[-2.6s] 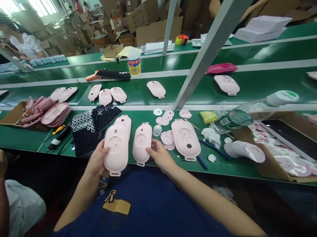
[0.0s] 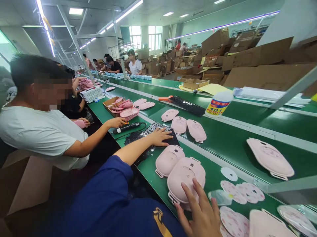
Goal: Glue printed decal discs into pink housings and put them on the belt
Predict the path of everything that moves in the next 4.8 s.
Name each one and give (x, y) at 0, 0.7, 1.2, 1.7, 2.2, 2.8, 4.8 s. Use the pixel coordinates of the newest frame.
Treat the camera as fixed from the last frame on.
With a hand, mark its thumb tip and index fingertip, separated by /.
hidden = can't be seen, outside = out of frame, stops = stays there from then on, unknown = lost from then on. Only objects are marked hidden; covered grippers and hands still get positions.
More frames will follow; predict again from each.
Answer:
pink plastic housing: (170, 115) (170, 115) (170, 115) (170, 115) (170, 115) (170, 115) (196, 118)
black sheet of round stickers: (150, 136) (142, 143) (140, 146) (148, 151) (144, 149) (147, 141) hidden
left hand: (167, 145)/(171, 136) (163, 144)/(163, 136) (147, 136)/(144, 130) (148, 148)/(145, 136) (143, 140)/(139, 137) (146, 135)/(142, 133) (198, 116)/(194, 113)

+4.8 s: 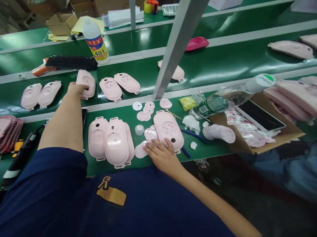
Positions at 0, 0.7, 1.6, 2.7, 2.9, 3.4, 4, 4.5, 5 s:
pink plastic housing: (86, 84) (85, 134) (127, 197) (90, 86) (97, 86) (104, 92) stops
black sheet of round stickers: hidden (60, 141) (60, 141) (60, 141) (60, 141) (60, 141) (60, 141) (60, 149) (104, 161)
printed decal disc: hidden (150, 144) (140, 173) (87, 84) (94, 83) (105, 89) stops
left hand: (90, 79)/(86, 78) (74, 150)/(75, 125) (127, 184)/(135, 152) (88, 74)/(92, 75) (97, 75)/(96, 75) (98, 137)/(98, 135) (94, 144)/(95, 140) (49, 158)/(32, 150) (88, 200)/(78, 181)
right hand: (152, 152)/(144, 148) (148, 149)/(143, 151) (151, 174)/(137, 168) (172, 166)/(164, 167) (178, 164)/(170, 164) (154, 159)/(148, 162) (159, 166)/(152, 167) (156, 170)/(149, 173) (120, 176)/(111, 179)

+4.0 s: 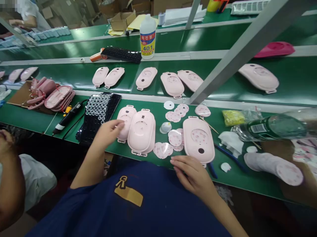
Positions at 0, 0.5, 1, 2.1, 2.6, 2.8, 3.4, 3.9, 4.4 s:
black sheet of round stickers: (96, 117) (95, 119) (130, 137) (109, 116) (88, 121) (90, 122) (96, 122) stops
small black round sticker: hidden hidden hidden (146, 129) (142, 116) stops
left hand: (122, 123)/(122, 122) (89, 120)/(80, 110) (118, 157)/(112, 141) (94, 125)/(80, 119) (82, 128)/(69, 124) (85, 129)/(73, 126) (92, 126)/(84, 122) stops
right hand: (177, 166)/(169, 164) (176, 166)/(169, 166) (148, 151)/(141, 149) (149, 130)/(144, 134) (146, 114)/(142, 114) (148, 115)/(143, 114) (146, 117)/(144, 112) (145, 117)/(144, 113) (146, 118)/(143, 115)

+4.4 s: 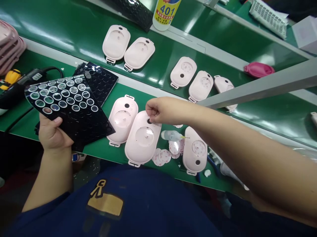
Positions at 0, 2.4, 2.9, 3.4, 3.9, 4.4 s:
pink plastic housing: (143, 137) (143, 137) (143, 137) (140, 136) (122, 123) (121, 122)
black sheet of round stickers: (71, 109) hidden (57, 104) (6, 107) (33, 105) (110, 155)
small black round sticker: (149, 120) (148, 119) (148, 119) (142, 118) (126, 105) (125, 105)
right hand: (153, 121)/(152, 118) (169, 166)/(164, 161) (158, 169)/(155, 157) (139, 147)/(152, 120) (127, 133)/(133, 113) (115, 185)/(106, 187)

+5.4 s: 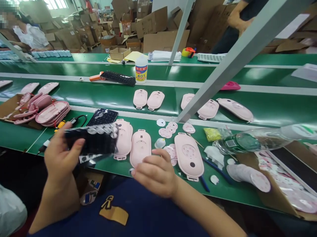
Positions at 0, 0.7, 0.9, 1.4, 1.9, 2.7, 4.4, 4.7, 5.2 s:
small black round sticker: (132, 172) (146, 123) (145, 128) (142, 137) stops
small stack of printed decal discs: (169, 153) (169, 153) (169, 153) (169, 153) (169, 153) (169, 153) (171, 156) (159, 168) (137, 162)
right hand: (138, 171)/(131, 180) (148, 123)/(149, 125) (146, 128)/(147, 129) (143, 137)/(145, 138) (144, 137)/(145, 137) (145, 138)/(145, 137) (172, 159)/(169, 150) (161, 170)/(156, 157) (147, 159)/(148, 163)

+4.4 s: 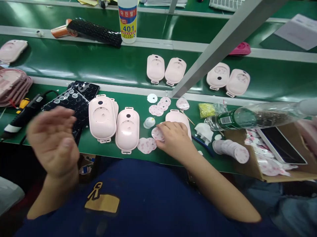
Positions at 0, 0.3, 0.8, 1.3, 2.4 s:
small stack of printed decal discs: (158, 134) (143, 151) (118, 147) (94, 140) (109, 144)
printed decal disc: hidden hidden hidden (126, 129) (119, 124)
right hand: (159, 137)/(157, 129) (146, 153)/(140, 139) (130, 143)/(131, 147) (131, 125)/(128, 128) (126, 141)/(123, 144)

